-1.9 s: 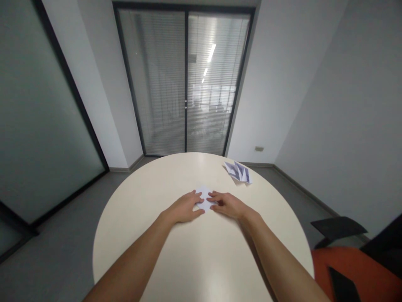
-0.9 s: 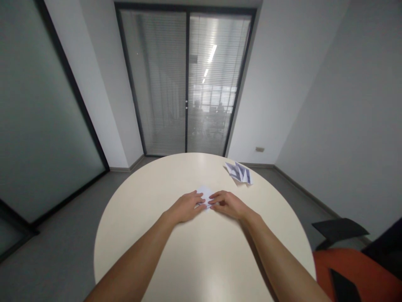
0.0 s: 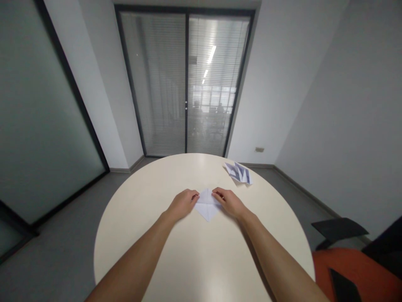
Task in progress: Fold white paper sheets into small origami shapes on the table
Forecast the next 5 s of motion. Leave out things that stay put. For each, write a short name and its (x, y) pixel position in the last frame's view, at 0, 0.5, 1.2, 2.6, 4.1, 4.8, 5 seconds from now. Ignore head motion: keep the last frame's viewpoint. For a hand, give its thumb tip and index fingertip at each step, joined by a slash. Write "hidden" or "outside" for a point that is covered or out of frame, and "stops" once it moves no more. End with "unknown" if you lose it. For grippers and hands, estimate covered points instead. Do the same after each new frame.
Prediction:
white folded origami paper: (207, 205) (208, 204) (208, 206) (208, 206) (208, 200) (206, 191) (206, 193)
left hand: (199, 196)/(200, 198) (198, 197)/(199, 197) (201, 201)/(208, 201) (204, 207)/(208, 205) (202, 214)/(205, 198) (195, 189)/(198, 187) (195, 192)/(197, 188)
right hand: (212, 193)/(212, 197) (213, 193)/(212, 196) (213, 196)/(208, 193) (220, 204)/(219, 204) (219, 195)/(216, 194) (219, 188)/(217, 190) (218, 189)/(215, 190)

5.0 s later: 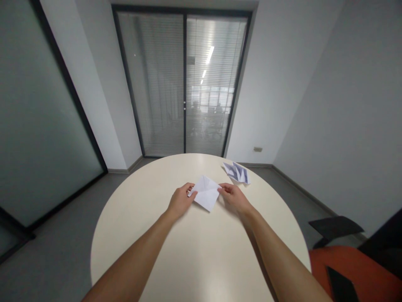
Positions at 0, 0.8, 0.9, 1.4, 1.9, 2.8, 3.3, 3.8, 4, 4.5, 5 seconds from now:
white folded origami paper: (206, 193) (206, 204) (206, 205) (207, 206) (205, 204) (208, 198) (206, 187) stops
left hand: (195, 192)/(197, 188) (192, 200)/(199, 199) (192, 200)/(200, 200) (195, 206)/(201, 206) (204, 208)/(202, 204) (204, 203)/(204, 200) (203, 196)/(205, 191) (203, 194)/(205, 194) (202, 194)/(204, 193) (200, 193)/(202, 191) (199, 192)/(201, 184)
right hand: (218, 189)/(215, 190) (218, 197)/(214, 197) (218, 197)/(213, 197) (222, 201)/(213, 201) (212, 204)/(207, 201) (210, 201)/(210, 192) (206, 192)/(207, 192) (205, 192)/(204, 190) (205, 195)/(203, 187) (208, 196)/(205, 180) (209, 195)/(206, 180)

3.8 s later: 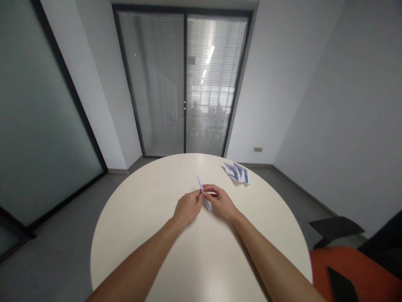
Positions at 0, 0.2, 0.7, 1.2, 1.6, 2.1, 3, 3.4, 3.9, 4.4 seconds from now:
white folded origami paper: (203, 192) (203, 192) (203, 192) (204, 191) (203, 192) (204, 191) (204, 195) (204, 198) (205, 201) (206, 202)
left hand: (202, 195)/(204, 195) (201, 195)/(203, 194) (199, 194)/(201, 192) (198, 193)/(200, 185) (195, 189)/(199, 185) (197, 190)/(198, 187) (200, 196)/(200, 192) (200, 202)/(202, 192) (203, 205)/(205, 198) (202, 206)/(205, 198)
right hand: (204, 193)/(203, 191) (204, 196)/(202, 188) (207, 197)/(204, 181) (208, 196)/(205, 181) (212, 193)/(206, 183) (211, 192)/(204, 189) (206, 200)/(205, 185) (207, 201)/(205, 188) (205, 209)/(202, 194) (205, 211)/(202, 196)

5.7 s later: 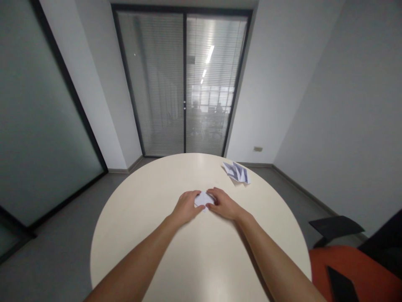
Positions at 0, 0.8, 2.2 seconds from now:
left hand: (203, 206)/(202, 193) (200, 197)/(200, 185) (189, 183)/(190, 183)

